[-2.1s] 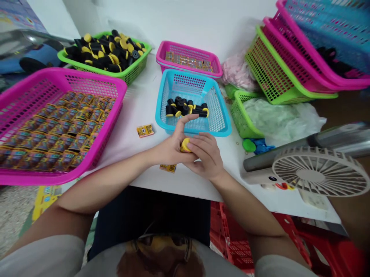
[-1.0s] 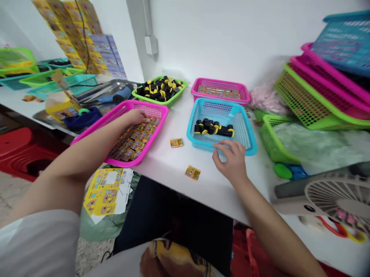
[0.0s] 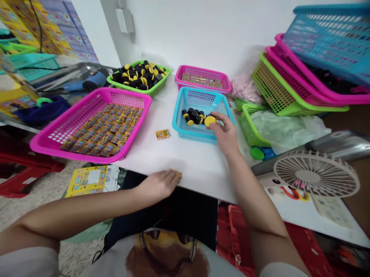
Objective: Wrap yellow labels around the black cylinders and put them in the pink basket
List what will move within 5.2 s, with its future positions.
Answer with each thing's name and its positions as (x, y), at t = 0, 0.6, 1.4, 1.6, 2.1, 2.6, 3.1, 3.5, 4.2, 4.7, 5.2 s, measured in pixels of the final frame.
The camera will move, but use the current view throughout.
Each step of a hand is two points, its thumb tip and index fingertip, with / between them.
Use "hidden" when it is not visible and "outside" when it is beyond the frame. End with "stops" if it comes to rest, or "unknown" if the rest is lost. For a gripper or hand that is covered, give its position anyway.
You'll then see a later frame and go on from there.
black cylinder with yellow cap: (209, 122) (210, 129) (219, 127) (227, 125) (215, 133) (207, 135) (199, 137) (198, 139) (192, 145) (191, 151) (187, 151)
yellow printed label: (176, 174) (181, 160) (198, 144) (201, 132) (200, 141) (197, 140) (194, 138) (195, 141) (190, 148) (186, 150) (180, 154)
left hand: (172, 179)/(178, 176) (171, 168)/(180, 168) (200, 145)/(201, 145) (204, 132)/(205, 126) (199, 145)/(204, 126) unknown
right hand: (208, 123)/(208, 114) (212, 133)/(208, 122) (214, 132)/(219, 122) (223, 127)/(229, 117) (223, 132)/(212, 137) (207, 140)/(206, 126) (202, 141)/(201, 128) (193, 149)/(195, 131) (188, 156)/(189, 142) (192, 159)/(187, 159) (191, 159)/(189, 165)

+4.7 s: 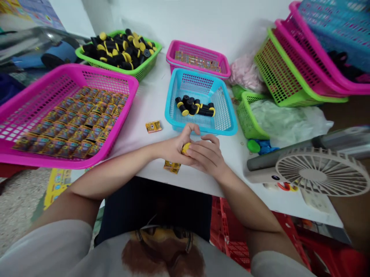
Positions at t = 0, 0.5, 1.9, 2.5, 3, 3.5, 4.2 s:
yellow printed label: (181, 149) (175, 156) hidden hidden hidden hidden hidden
yellow printed label: hidden hidden hidden (173, 167) (176, 178) (178, 158) (204, 145)
light blue plastic basket: (200, 103) (200, 103) (202, 91) (205, 105) stops
left hand: (197, 166)/(197, 142) (192, 160)/(187, 150) (168, 167)/(171, 157) (167, 183)/(174, 171) (167, 185)/(176, 178) (172, 164)/(175, 166) (209, 150)/(208, 147)
right hand: (188, 158)/(182, 159) (187, 158)/(185, 167) (195, 134)/(191, 135) (189, 124)/(190, 124) (183, 127)/(183, 123) (188, 134)/(182, 132) (233, 110)/(218, 107)

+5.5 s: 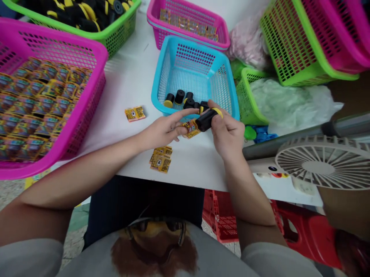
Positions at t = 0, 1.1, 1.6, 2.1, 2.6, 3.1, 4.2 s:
black cylinder with yellow cap: hidden (187, 129) (189, 130) (183, 126) (175, 132) stops
yellow printed label: (191, 129) (180, 130) (182, 133) (180, 130) hidden hidden hidden
left hand: (189, 131)/(198, 111) (187, 136)/(185, 127) (189, 136)/(185, 128) (195, 133)/(183, 99) (183, 136)/(186, 109) (186, 134)/(184, 106) (185, 140)/(186, 109)

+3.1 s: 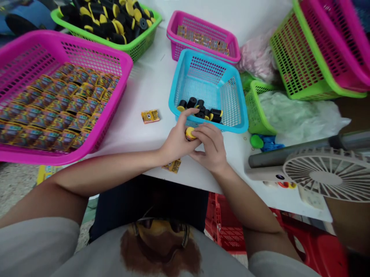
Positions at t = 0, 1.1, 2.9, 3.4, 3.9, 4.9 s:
black cylinder with yellow cap: hidden hidden hidden hidden (195, 96) (225, 121)
yellow printed label: hidden hidden hidden hidden (167, 182) (198, 130)
left hand: (198, 138)/(198, 112) (197, 143)/(200, 115) (73, 61)/(61, 59) (135, 107)/(135, 96) (157, 188)/(165, 182) (196, 135)/(195, 100)
right hand: (184, 146)/(189, 133) (184, 144)/(186, 137) (196, 138)/(192, 136) (192, 104)/(186, 101) (191, 98)/(191, 82) (234, 121)/(229, 111)

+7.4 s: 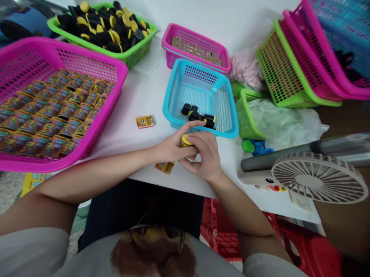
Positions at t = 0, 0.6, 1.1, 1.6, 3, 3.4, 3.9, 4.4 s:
black cylinder with yellow cap: hidden hidden hidden hidden hidden hidden (209, 116) (211, 130)
yellow printed label: hidden hidden hidden hidden hidden hidden (164, 170) (165, 162)
left hand: (199, 154)/(206, 125) (195, 152)/(199, 120) (197, 162)/(207, 130) (195, 161)/(206, 121) (58, 50)/(68, 53) (158, 186)/(172, 174) (149, 183)/(170, 174) (160, 166)/(155, 169)
right hand: (181, 154)/(186, 137) (180, 155)/(182, 142) (180, 159)/(183, 150) (183, 156)/(182, 149) (200, 110)/(195, 109) (182, 118)/(178, 114) (202, 114)/(209, 106) (206, 129)/(205, 120)

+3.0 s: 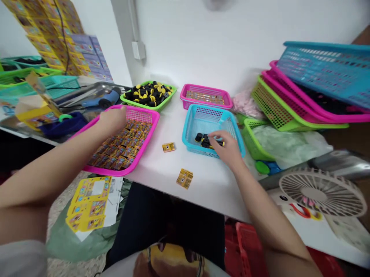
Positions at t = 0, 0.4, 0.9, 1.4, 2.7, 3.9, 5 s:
black cylinder with yellow cap: hidden hidden (217, 141) (220, 151) (223, 150) (212, 153) (205, 160)
yellow printed label: hidden hidden (185, 184) (185, 178) (210, 157) (205, 153) (203, 164)
left hand: (133, 113)/(135, 112) (179, 200)/(191, 190) (173, 194)/(189, 189) (181, 181)/(177, 184) (207, 158)/(207, 141) (209, 161)/(207, 145) (214, 170)/(208, 158)
right hand: (210, 137)/(206, 137) (197, 143)/(194, 140) (212, 140)/(216, 134) (216, 151)/(214, 144) (233, 147)/(233, 156) (212, 153)/(216, 149) (200, 171)/(207, 157)

